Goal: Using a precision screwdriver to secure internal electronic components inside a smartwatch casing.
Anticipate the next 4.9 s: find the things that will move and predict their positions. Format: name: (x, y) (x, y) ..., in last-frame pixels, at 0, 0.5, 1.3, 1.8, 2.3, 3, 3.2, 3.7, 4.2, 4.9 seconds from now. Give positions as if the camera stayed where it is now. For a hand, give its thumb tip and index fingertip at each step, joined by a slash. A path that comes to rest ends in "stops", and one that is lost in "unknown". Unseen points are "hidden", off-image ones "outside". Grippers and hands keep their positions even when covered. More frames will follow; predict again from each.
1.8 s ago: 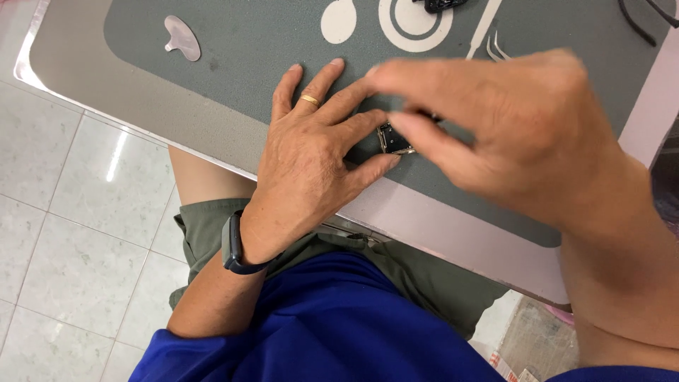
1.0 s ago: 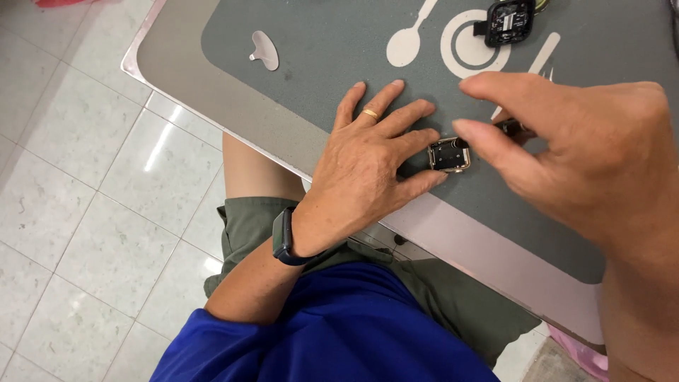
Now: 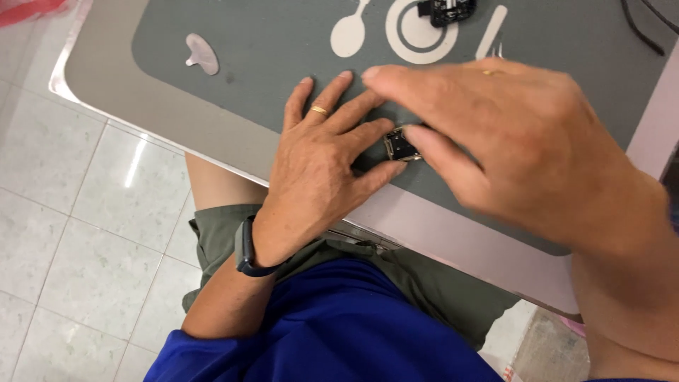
black precision screwdriver: (446, 120) (451, 120) (444, 111) (448, 117) (446, 111) (441, 112) (444, 116) (439, 112) (432, 122) (443, 111)
right hand: (420, 114)/(388, 88) (418, 118)/(411, 71) (418, 103)/(403, 67) (422, 102)/(401, 78) (424, 106)/(404, 67) (426, 102)/(392, 57) (420, 89)/(398, 73) (409, 101)/(395, 63) (437, 113)/(381, 78) (428, 94)/(393, 70)

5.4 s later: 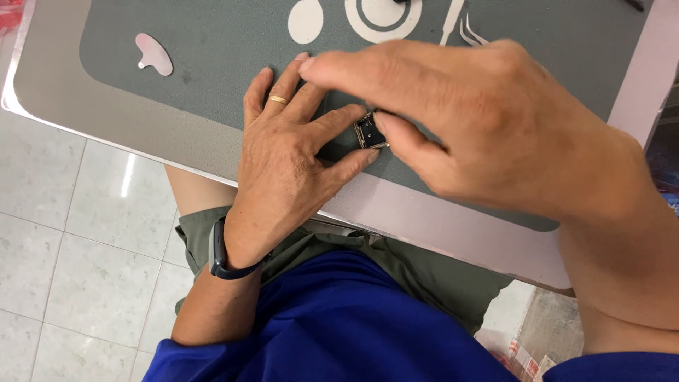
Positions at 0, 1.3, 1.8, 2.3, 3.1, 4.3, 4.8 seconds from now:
black precision screwdriver: hidden (413, 87) (402, 97) (402, 104) (404, 98) (400, 95) (420, 83)
right hand: (385, 92)/(317, 71) (379, 77)/(365, 59) (390, 84)/(342, 61) (375, 94)/(347, 77) (376, 75)/(350, 66) (394, 80)/(341, 51) (383, 74)/(365, 52)

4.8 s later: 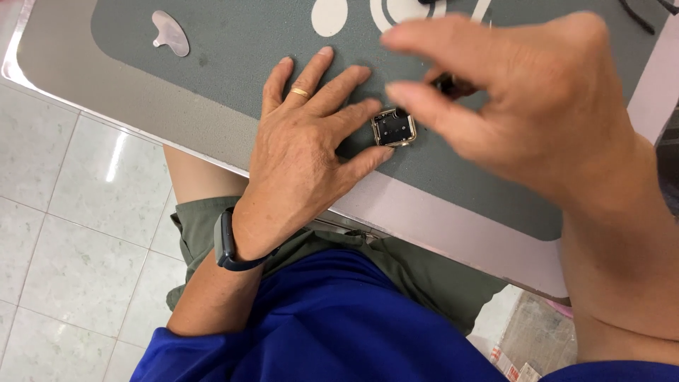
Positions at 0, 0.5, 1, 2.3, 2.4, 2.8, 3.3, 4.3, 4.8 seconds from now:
black precision screwdriver: (445, 84) (426, 100) (416, 105) (444, 81) (425, 97) (414, 108) (434, 96) (410, 110) (434, 96)
right hand: (407, 72)/(394, 48) (409, 86)/(398, 79) (418, 91)/(358, 59) (405, 70)/(389, 43) (419, 86)/(365, 48) (412, 89)/(350, 58) (403, 75)/(381, 53) (416, 96)/(349, 68) (401, 74)/(380, 59)

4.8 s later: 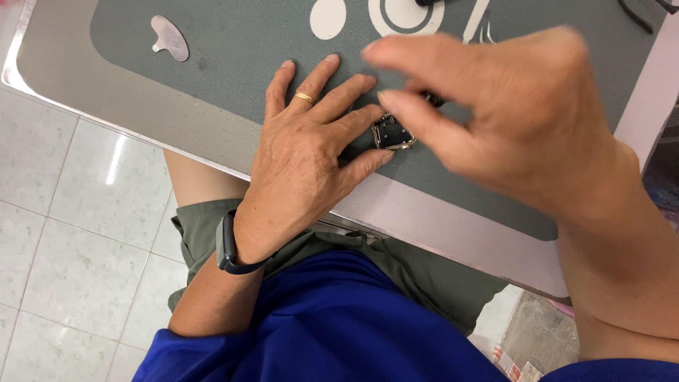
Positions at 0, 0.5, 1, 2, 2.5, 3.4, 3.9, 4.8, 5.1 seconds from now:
black precision screwdriver: (433, 99) (435, 88) (419, 109) hidden hidden (423, 96) (420, 101) (415, 109) (423, 102)
right hand: (400, 76)/(379, 62) (419, 71)/(377, 50) (414, 98)/(373, 69) (411, 95)/(350, 81) (375, 113)/(337, 123) (415, 82)/(363, 44) (396, 88)/(362, 76) (407, 92)/(358, 64) (418, 92)/(366, 56)

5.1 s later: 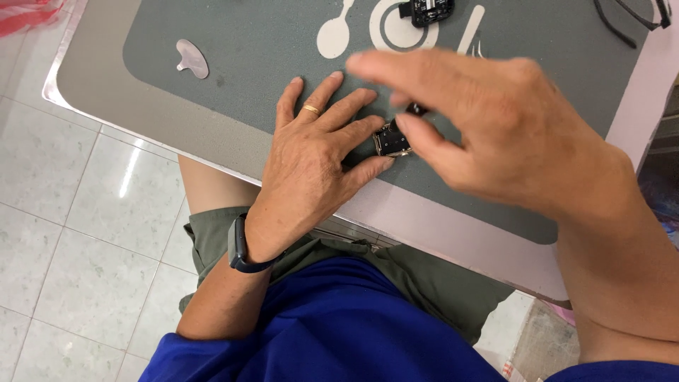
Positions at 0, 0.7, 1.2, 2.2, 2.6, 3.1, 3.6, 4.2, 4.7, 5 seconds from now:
right hand: (411, 102)/(364, 71) (414, 100)/(371, 65) (390, 105)/(371, 79) (388, 97)/(361, 79) (400, 89)/(383, 75) (395, 102)/(352, 76) (386, 90)/(371, 81) (397, 92)/(360, 62) (376, 78)/(371, 62) (387, 80)/(372, 72)

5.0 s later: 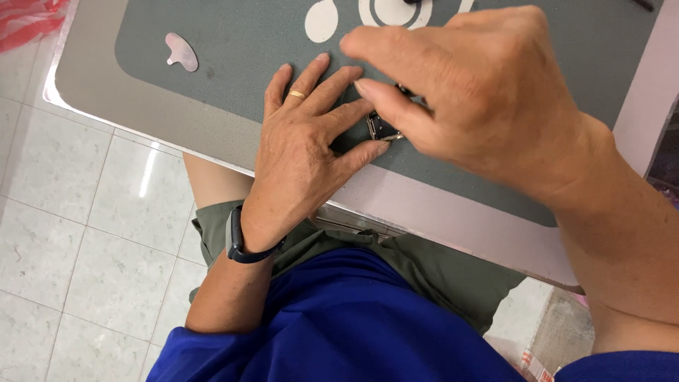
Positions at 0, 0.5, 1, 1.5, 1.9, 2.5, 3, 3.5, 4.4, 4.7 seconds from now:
black precision screwdriver: (403, 90) (404, 90) (411, 90) (418, 90) (423, 91) (417, 82) (418, 87) (409, 94) (413, 84) (407, 89)
right hand: (376, 59)/(358, 51) (393, 65)/(346, 54) (393, 80)/(327, 75) (373, 64)/(343, 65) (385, 56)/(361, 53) (404, 64)/(379, 56) (400, 63)/(377, 65) (412, 81)/(355, 57) (404, 68)/(359, 35) (401, 73)/(353, 47)

